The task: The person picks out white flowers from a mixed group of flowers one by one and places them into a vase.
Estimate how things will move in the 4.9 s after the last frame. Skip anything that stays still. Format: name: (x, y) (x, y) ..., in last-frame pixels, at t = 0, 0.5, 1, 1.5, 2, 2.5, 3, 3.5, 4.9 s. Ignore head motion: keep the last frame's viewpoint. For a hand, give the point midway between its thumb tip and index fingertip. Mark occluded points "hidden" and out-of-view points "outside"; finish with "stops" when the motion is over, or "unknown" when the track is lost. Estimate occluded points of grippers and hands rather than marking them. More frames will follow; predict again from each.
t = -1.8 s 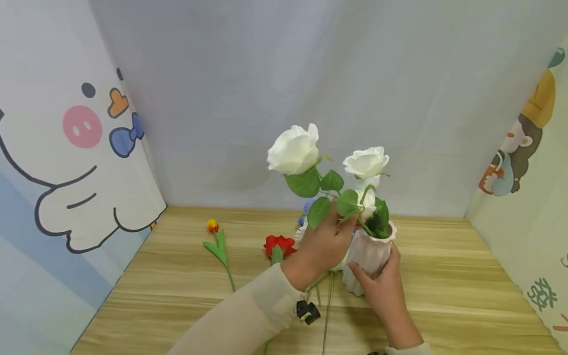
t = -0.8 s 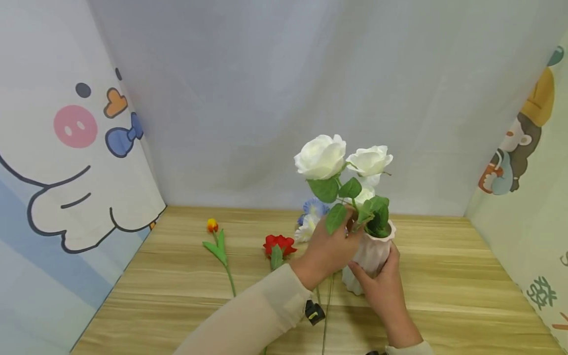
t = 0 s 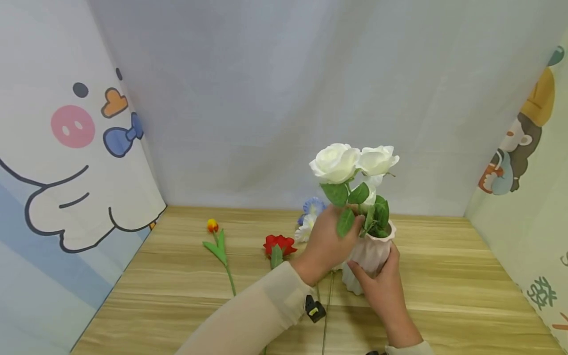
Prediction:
white rose with green leaves: (335, 165) (345, 168) (349, 181) (354, 189) stops
white iris: (305, 228) (305, 228) (305, 228) (305, 228) (305, 228) (305, 228) (305, 228) (319, 227) (320, 215)
left hand: (355, 216) (357, 212) (358, 219) (353, 224) (329, 224) (316, 241) (311, 258) (311, 258) (310, 251)

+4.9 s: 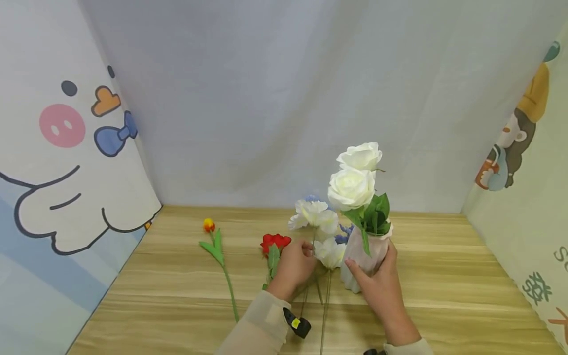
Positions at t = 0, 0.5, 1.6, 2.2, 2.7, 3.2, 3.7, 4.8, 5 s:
white iris: (314, 217) (311, 201) (281, 174) (301, 189) (353, 202) (366, 199) (378, 195) (385, 217) (383, 223)
left hand: (308, 250) (308, 237) (303, 214) (332, 216) (351, 224) unknown

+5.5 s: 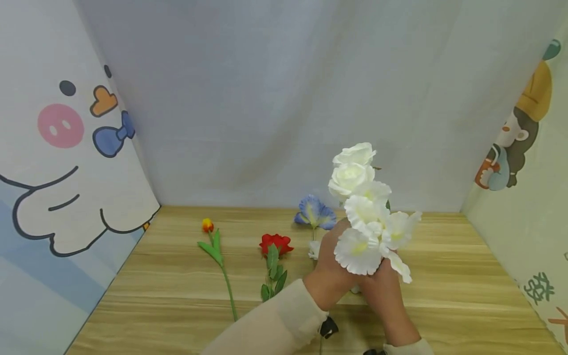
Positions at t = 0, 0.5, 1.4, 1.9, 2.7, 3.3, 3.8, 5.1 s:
white iris: (375, 231) (399, 235) (403, 229) stops
white iris: (314, 250) (314, 250) (314, 250) (314, 250) (314, 250) (314, 250) (329, 251) (310, 227)
left hand: (368, 236) (366, 241) (355, 234) (333, 233) (317, 258) (321, 283) (318, 280) (316, 258)

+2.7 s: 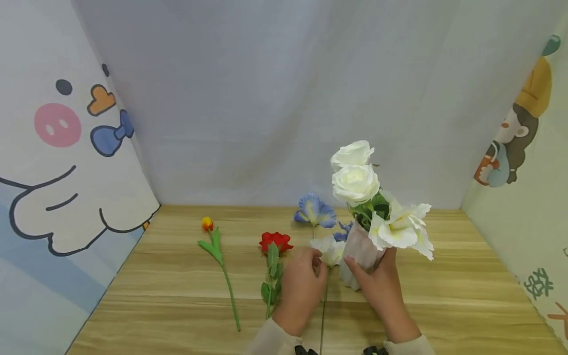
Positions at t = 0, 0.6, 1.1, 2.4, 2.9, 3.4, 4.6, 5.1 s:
white iris: (328, 249) (328, 249) (328, 250) (309, 227) (303, 226) (293, 244) (281, 230) (318, 218)
left hand: (317, 256) (322, 281) (318, 278) (316, 256) (317, 251) (321, 264) (310, 228) unknown

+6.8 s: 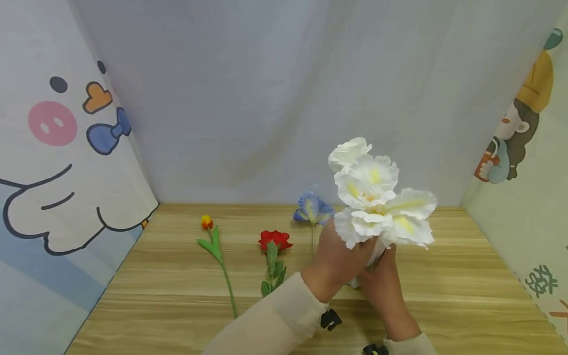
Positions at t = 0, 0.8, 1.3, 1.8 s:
white iris: (381, 205) (376, 219) (369, 226) (363, 228)
left hand: (371, 215) (371, 215) (363, 222) (361, 222)

